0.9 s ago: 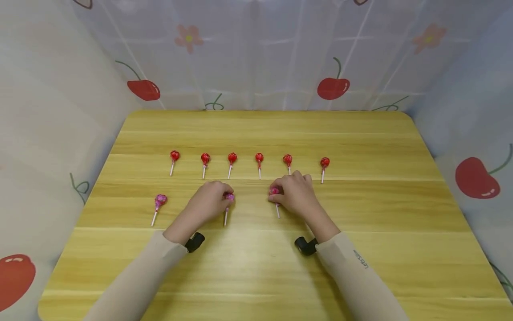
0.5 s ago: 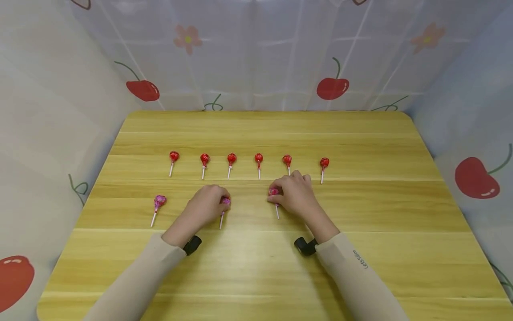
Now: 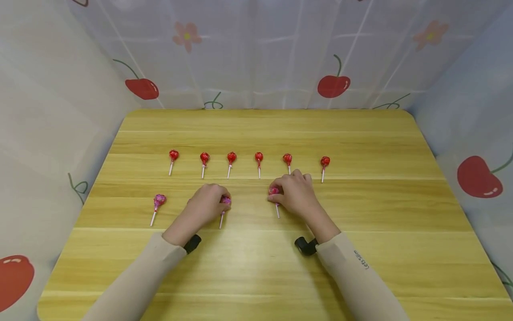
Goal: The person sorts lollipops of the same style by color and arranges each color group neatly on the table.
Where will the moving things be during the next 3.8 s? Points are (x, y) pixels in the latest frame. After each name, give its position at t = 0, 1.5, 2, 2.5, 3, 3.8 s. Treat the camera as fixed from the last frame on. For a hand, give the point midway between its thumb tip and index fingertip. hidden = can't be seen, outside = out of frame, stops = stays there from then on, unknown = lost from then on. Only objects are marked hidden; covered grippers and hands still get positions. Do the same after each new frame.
pink lollipop: (275, 194) (255, 201) stops
right hand: (271, 197) (252, 200) (251, 202) (252, 203) (251, 203) (300, 187)

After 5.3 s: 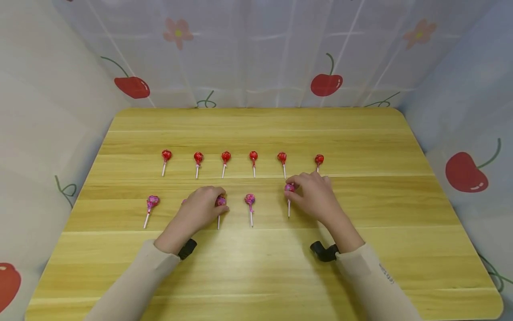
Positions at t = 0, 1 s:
pink lollipop: (289, 192) (281, 204)
right hand: (287, 191) (278, 205)

